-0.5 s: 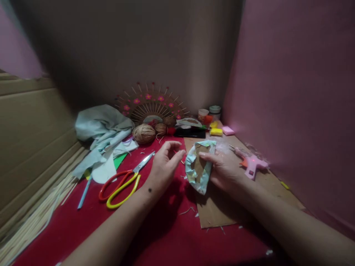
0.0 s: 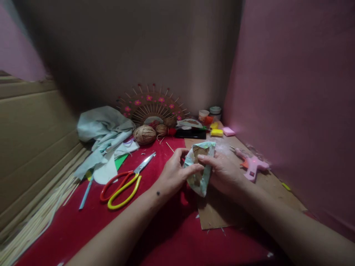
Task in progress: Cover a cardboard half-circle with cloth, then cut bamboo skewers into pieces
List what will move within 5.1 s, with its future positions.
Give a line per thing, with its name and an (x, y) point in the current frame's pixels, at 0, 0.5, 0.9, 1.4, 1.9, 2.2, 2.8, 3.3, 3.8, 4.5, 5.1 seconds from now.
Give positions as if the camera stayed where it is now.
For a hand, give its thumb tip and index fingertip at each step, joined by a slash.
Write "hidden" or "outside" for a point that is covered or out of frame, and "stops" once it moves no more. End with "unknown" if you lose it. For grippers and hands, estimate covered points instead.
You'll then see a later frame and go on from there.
cloth-covered cardboard half-circle: (200, 167) (197, 172) (197, 172) (199, 173) (200, 171) (198, 171) (198, 172) (198, 175) (199, 176) (198, 169) (193, 176)
left hand: (200, 164)/(192, 154) (190, 152)/(190, 154) (185, 153)/(187, 157) (191, 161)/(195, 156) (187, 159)/(192, 154) (193, 156)/(188, 158) (192, 154)/(191, 150) (190, 155)/(189, 155) (193, 160)/(192, 155) (186, 149)/(187, 151) (191, 154)/(191, 164)
right hand: (197, 157)/(195, 152) (193, 162)/(191, 162) (192, 164)/(191, 161) (194, 164)/(193, 161) (196, 160)/(196, 156) (196, 161)/(195, 156) (195, 163)/(193, 156) (191, 166)/(191, 162) (193, 164)/(193, 161) (197, 159)/(193, 150) (194, 161)/(193, 145)

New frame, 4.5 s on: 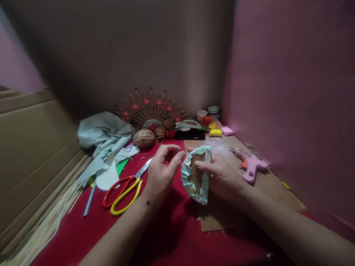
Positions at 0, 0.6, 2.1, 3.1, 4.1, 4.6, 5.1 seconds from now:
cloth-covered cardboard half-circle: (196, 174) (192, 180) (189, 192) (188, 197) (187, 191) (189, 199) (195, 189)
left hand: (184, 154)/(185, 156) (190, 158)/(191, 167) (190, 165)/(188, 177) (191, 167)/(186, 181) (189, 165)/(184, 178) (191, 171)/(188, 181) (202, 176)/(196, 168)
right hand: (195, 164)/(191, 155) (192, 166)/(191, 149) (197, 166)/(199, 171) (196, 170)/(197, 172) (201, 170)/(201, 173) (194, 174)/(198, 172) (197, 167)/(202, 164)

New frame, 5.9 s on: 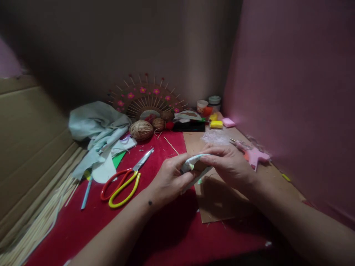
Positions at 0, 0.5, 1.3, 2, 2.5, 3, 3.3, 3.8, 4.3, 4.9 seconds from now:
cloth-covered cardboard half-circle: (196, 170) (195, 166) (189, 166) (191, 168) (193, 167) (199, 159) (199, 159) (202, 154) (206, 148) (206, 148)
left hand: (198, 173)/(198, 172) (198, 169)/(195, 164) (195, 166)/(193, 157) (185, 148)/(190, 159) (189, 152)/(190, 156) (191, 159)/(187, 163) (191, 155)/(191, 164) (195, 165)/(193, 164) (158, 149)/(157, 154) (126, 184)/(126, 179)
right hand: (200, 159)/(196, 161) (198, 168)/(192, 146) (202, 149)/(193, 154) (197, 156)/(192, 153) (196, 166)/(191, 156) (200, 158)/(196, 149) (201, 157)/(197, 150) (203, 153)/(200, 148) (208, 146)/(206, 139) (208, 147)/(207, 141)

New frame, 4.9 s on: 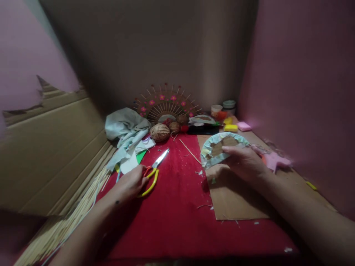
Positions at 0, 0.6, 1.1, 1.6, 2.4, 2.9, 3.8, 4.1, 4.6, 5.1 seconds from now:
red and yellow scissors: (149, 173) (163, 188) (184, 195) (186, 195) (188, 192) (188, 195) (160, 176) (155, 173) stops
left hand: (147, 177)/(147, 174) (164, 207)/(171, 196) (184, 219)/(186, 207) (190, 223)/(201, 225) (195, 214)/(206, 229) (200, 216)/(194, 232) unknown
right hand: (223, 148)/(221, 142) (225, 146)/(223, 139) (226, 145)/(223, 138) (226, 146)/(224, 140) (226, 148)/(222, 142) (226, 148)/(223, 140) (227, 144)/(223, 135) (229, 142)/(226, 134) (229, 143)/(228, 139) (225, 145)/(227, 141)

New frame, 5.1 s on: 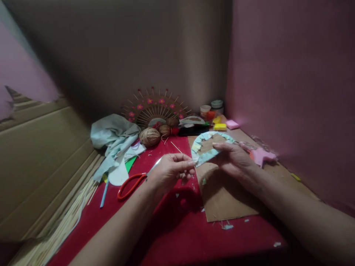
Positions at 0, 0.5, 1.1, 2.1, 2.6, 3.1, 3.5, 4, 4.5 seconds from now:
cloth-covered cardboard half-circle: (210, 146) (208, 148) (209, 150) (207, 153) (207, 155) (206, 157) (205, 158) (203, 159) (206, 154)
left hand: (198, 163)/(192, 166) (198, 165)/(193, 171) (189, 160)/(188, 161) (199, 174)/(199, 179) (200, 178)/(199, 181) (202, 177)/(202, 182) (201, 176)/(196, 173) (203, 178)/(195, 178) (189, 159)/(189, 165)
right hand: (212, 145)/(214, 141) (210, 147)/(211, 143) (208, 152)/(210, 150) (201, 164)/(199, 158) (201, 166)/(200, 163) (202, 168)/(200, 166) (202, 170)/(199, 165) (201, 171)/(201, 170) (202, 161)/(201, 158)

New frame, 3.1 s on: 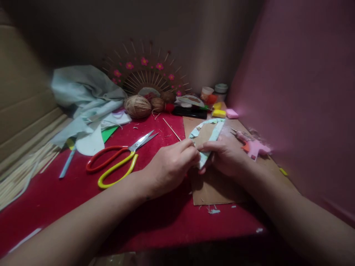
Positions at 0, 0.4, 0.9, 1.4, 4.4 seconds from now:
cloth-covered cardboard half-circle: (206, 137) (204, 139) (202, 140) (207, 134) (271, 109)
pink hot glue gun: (256, 147) (256, 147) (256, 147) (256, 147) (190, 145)
left hand: (197, 159)/(195, 165) (194, 159)/(190, 154) (196, 160)/(188, 159) (186, 136)/(184, 144) (210, 152)/(211, 129)
right hand: (198, 149)/(196, 147) (198, 152)/(195, 146) (197, 152)/(198, 151) (200, 141)/(199, 139) (244, 111)/(234, 124)

